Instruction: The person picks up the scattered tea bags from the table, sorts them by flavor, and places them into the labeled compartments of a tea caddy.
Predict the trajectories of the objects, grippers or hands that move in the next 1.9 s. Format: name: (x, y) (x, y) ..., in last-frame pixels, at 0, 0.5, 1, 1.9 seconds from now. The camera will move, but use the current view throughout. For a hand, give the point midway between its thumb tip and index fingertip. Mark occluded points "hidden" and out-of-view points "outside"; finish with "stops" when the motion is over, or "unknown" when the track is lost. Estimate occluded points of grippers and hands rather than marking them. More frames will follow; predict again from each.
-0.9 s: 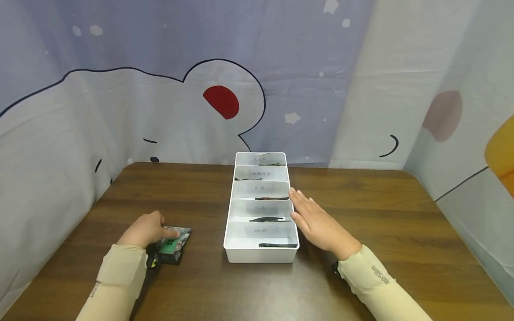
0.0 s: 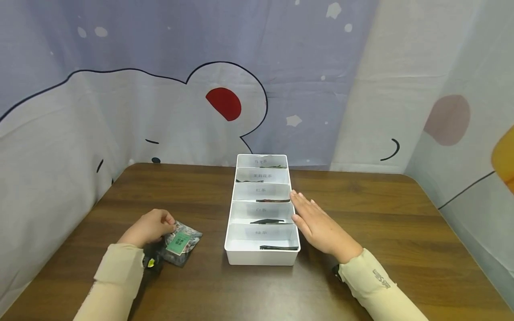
dark tea bag with green label: (179, 243) (186, 234) (196, 221) (213, 202)
left hand: (173, 227) (179, 217) (185, 206) (196, 190)

